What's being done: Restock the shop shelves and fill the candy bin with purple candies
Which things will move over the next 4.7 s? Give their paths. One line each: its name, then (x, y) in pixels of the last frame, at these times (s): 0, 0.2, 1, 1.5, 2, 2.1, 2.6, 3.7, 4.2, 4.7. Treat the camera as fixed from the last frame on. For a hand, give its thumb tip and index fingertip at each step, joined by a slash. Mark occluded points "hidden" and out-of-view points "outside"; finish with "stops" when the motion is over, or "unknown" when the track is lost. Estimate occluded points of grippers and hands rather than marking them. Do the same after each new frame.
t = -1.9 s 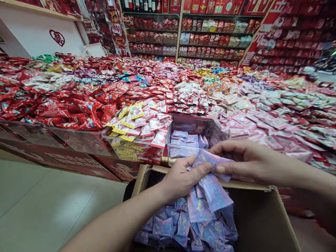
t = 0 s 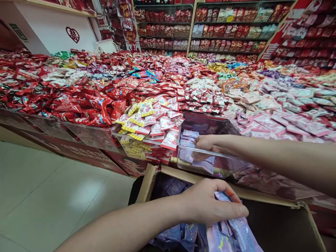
bunch of purple candy packets: (230, 230) (231, 232) (229, 223) (228, 227) (227, 229) (228, 230) (226, 238) (221, 244) (221, 243) (217, 243)
purple candy packet: (204, 160) (204, 160) (203, 160) (208, 163) (207, 165) (208, 166) hidden (212, 170) stops
left hand: (253, 217)/(239, 209) (252, 217)/(240, 209) (257, 225)/(242, 214) (257, 226)/(242, 218) (257, 228)/(241, 219) (257, 230)/(242, 220) (256, 231)/(241, 220) (252, 242)/(240, 228) (250, 250)/(237, 233) (251, 251)/(237, 235)
right hand: (193, 156)/(192, 151) (188, 155)/(188, 153) (201, 169)/(207, 164) (206, 168)/(211, 162) (208, 167)/(210, 164) (210, 169)/(213, 165) unknown

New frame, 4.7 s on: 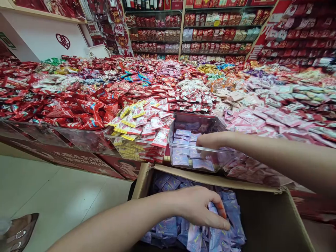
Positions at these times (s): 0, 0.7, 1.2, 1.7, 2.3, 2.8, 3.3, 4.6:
bunch of purple candy packets: (207, 231) (208, 228) (210, 219) (210, 222) (214, 217) (216, 218) (217, 217) (207, 212)
purple candy packet: (203, 165) (203, 163) (198, 156) (198, 159) (198, 163) stops
left hand: (235, 234)/(225, 223) (239, 241)/(228, 226) (238, 240)/(227, 225) (237, 239)/(226, 223) (238, 244)/(228, 227) (235, 244)/(227, 231) (237, 240)/(230, 229) (213, 171)/(207, 182)
right hand: (202, 158)/(203, 156) (200, 168)/(205, 163) (201, 149)/(198, 152) unknown

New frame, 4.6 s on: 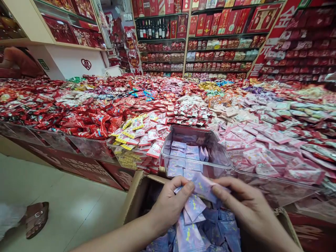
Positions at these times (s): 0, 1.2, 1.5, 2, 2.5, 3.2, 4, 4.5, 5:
bunch of purple candy packets: (189, 223) (185, 216) (179, 203) (193, 209) (190, 232) (170, 237) (162, 218) (165, 215) (162, 210)
purple candy packet: (204, 186) (186, 150) hidden hidden hidden hidden hidden hidden hidden
purple candy packet: hidden hidden (181, 187) (205, 177) (210, 200) (214, 172) (170, 180) (199, 135) (201, 154)
left hand: (197, 183)/(194, 194) (187, 199)/(192, 205) (182, 183)/(181, 167) (204, 171)/(205, 176) (211, 212)/(203, 214) (188, 219)/(185, 227) (170, 198)/(177, 204) (174, 195)/(175, 206) (171, 202)/(173, 210)
right hand: (214, 190)/(210, 193) (182, 155)/(182, 154) (186, 171)/(188, 171) (216, 178)/(217, 182) (210, 199)/(208, 192) (221, 163)/(215, 159) (176, 162)/(173, 166) (198, 138)/(204, 140) (194, 149)/(197, 147)

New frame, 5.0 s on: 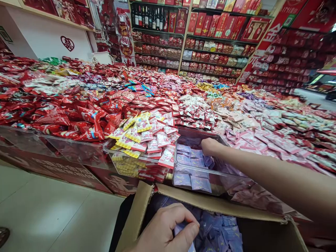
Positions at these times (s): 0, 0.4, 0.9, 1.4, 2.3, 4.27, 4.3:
bunch of purple candy packets: (184, 237) (182, 238) (186, 234) (242, 239) outside outside outside
purple candy packet: hidden hidden hidden (224, 197) (229, 212) (198, 158) (198, 158)
left hand: (196, 225)/(197, 234) (194, 227)/(196, 233) (185, 228)/(196, 216) (236, 198)/(232, 166) (258, 236)/(235, 204) (241, 241)/(243, 235) (241, 240)/(242, 234)
right hand: (199, 152)/(202, 150) (202, 159)/(202, 156) (201, 161)/(207, 166) (239, 214)/(225, 192) (247, 228)/(249, 225) unknown

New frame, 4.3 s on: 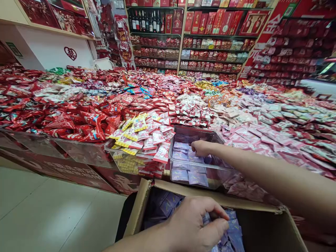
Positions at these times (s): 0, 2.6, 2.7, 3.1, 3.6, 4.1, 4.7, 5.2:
bunch of purple candy packets: (211, 237) (210, 251) (209, 251) (209, 250) (211, 236) (199, 195) (206, 207) (210, 229)
purple candy packet: hidden hidden hidden hidden hidden (206, 198) (211, 192) (216, 195)
left hand: (227, 224)/(230, 220) (227, 228)/(231, 225) (227, 228)/(231, 225) (227, 227)/(229, 225) (214, 200)/(217, 190) (196, 173)/(194, 161) (221, 200)/(213, 196) (231, 219)/(227, 209)

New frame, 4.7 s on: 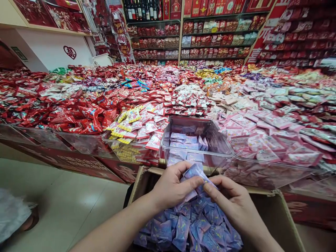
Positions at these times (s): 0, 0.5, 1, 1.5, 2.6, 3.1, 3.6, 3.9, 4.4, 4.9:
bunch of purple candy packets: (191, 188) (192, 205) (195, 216) hidden hidden hidden hidden hidden hidden hidden
purple candy packet: (197, 175) (200, 177) (216, 139) (178, 141) hidden hidden hidden hidden hidden hidden
purple candy packet: hidden hidden hidden hidden (174, 172) (193, 166) (200, 202) (203, 130) (183, 156) (186, 156)
left hand: (204, 181)/(200, 178) (211, 196)/(210, 189) (211, 203)/(214, 207) (209, 211)/(213, 207) (173, 165)/(171, 148) (192, 155)/(179, 140) (192, 208)/(200, 207) (152, 191)/(160, 186) (150, 194)/(156, 191) (150, 194)/(155, 189)
right hand: (207, 186)/(206, 188) (212, 170)/(214, 174) (215, 146)/(222, 138) (180, 144)/(178, 138) (172, 140)/(178, 145) (202, 166)/(205, 171) (203, 199)/(198, 192) (204, 137)/(206, 132) (178, 165)/(181, 157) (181, 160)/(183, 157)

